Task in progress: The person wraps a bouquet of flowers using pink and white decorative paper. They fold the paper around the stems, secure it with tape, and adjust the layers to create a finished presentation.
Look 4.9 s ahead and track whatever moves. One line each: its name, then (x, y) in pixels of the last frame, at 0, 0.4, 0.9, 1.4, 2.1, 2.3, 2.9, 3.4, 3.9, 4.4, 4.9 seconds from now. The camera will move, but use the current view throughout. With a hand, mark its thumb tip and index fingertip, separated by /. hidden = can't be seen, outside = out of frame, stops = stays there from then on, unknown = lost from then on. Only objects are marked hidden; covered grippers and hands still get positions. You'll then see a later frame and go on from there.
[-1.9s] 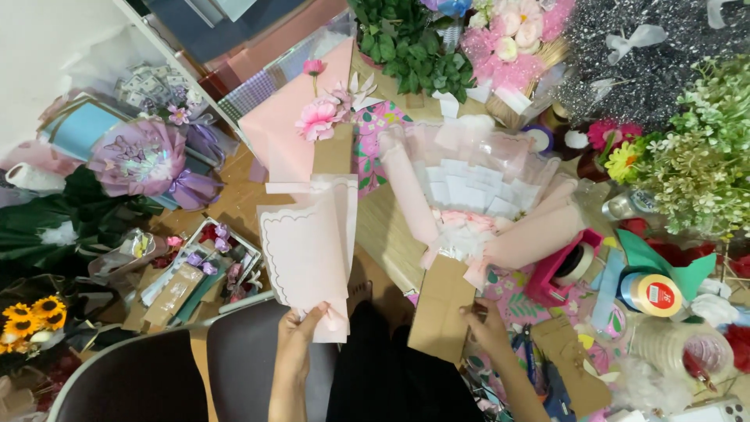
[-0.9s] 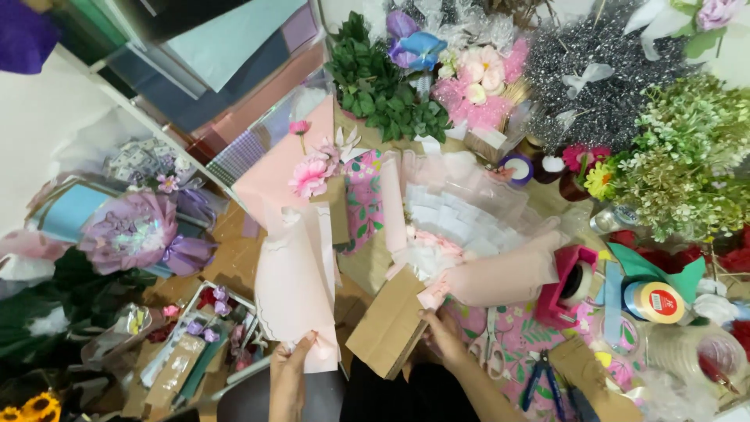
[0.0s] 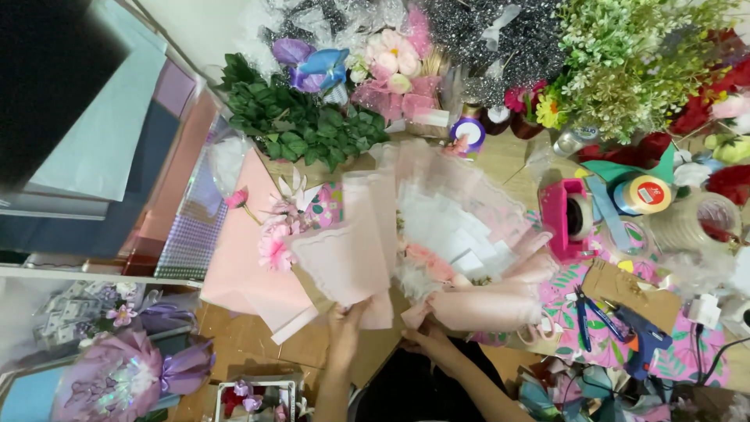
pink scalloped wrapping paper sheet: (354, 252) (370, 235) (388, 232) (394, 220) (391, 222) stops
left hand: (367, 299)/(366, 294) (380, 282)/(382, 291) (383, 288)/(380, 284) (394, 280)/(390, 283) (395, 276)/(375, 283) (397, 274)/(382, 287) (394, 276)/(384, 278) (395, 276)/(387, 275) (412, 283)/(388, 277) (408, 280)/(394, 280) (399, 283)/(398, 291)
right hand: (402, 331)/(404, 312) (455, 356)/(444, 346) (434, 223)/(415, 201) (421, 206)/(415, 201) (410, 196)/(410, 194) (410, 193)/(411, 190) (408, 193)/(410, 192) stops

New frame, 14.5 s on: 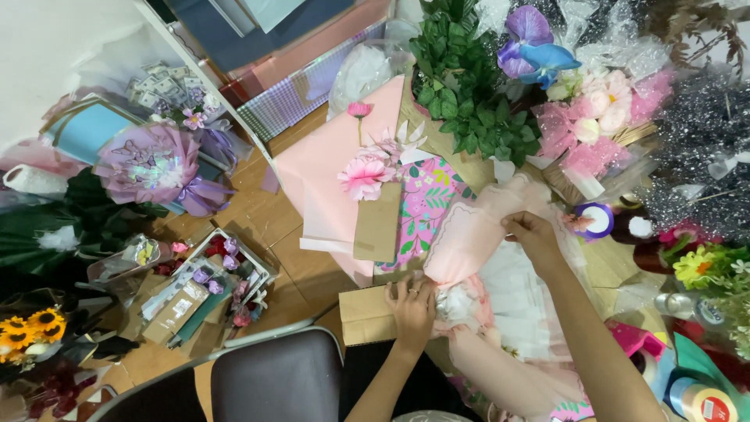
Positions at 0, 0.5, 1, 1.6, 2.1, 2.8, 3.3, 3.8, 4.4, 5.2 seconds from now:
right hand: (504, 223)/(504, 224) (503, 221)/(503, 222) (490, 212)/(495, 211) (447, 235)/(436, 220) (437, 265)/(430, 255) (509, 223)/(509, 221) (522, 210)/(524, 217) (508, 214)/(511, 219) (489, 213)/(488, 203) (480, 263)/(472, 258)

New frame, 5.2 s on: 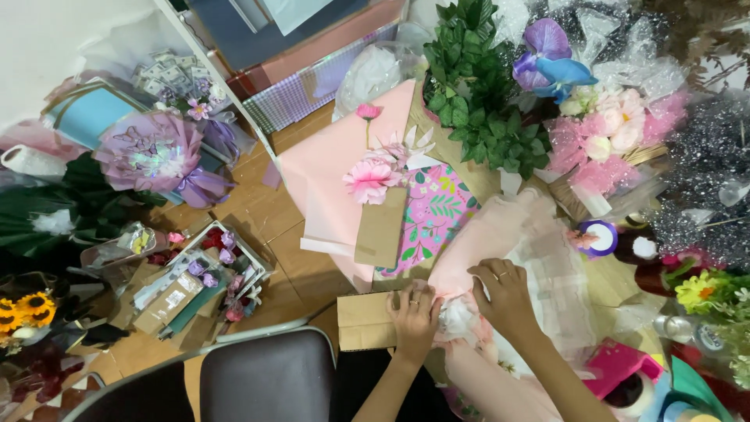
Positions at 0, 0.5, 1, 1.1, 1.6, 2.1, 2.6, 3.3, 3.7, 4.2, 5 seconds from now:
right hand: (482, 277)/(473, 272) (434, 250)/(445, 257) (439, 268)/(436, 265) (439, 263)/(437, 265) (437, 241)/(444, 249) (511, 241)/(515, 243) (504, 231)/(506, 233) (436, 262)/(446, 251) (443, 285)/(433, 258) (452, 239)/(458, 237) (516, 233)/(512, 234)

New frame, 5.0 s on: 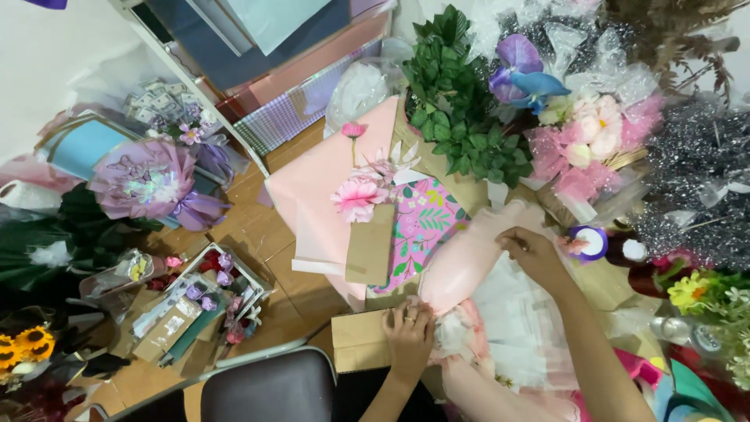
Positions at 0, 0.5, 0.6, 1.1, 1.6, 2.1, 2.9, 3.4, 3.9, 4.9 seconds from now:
strip of clear tape: hidden hidden hidden hidden hidden hidden outside outside outside (520, 388)
right hand: (505, 240)/(502, 241) (500, 237)/(504, 246) (498, 236)/(501, 245) (572, 316)/(569, 306) outside (608, 414)/(609, 414) outside outside outside (530, 397)/(521, 379)

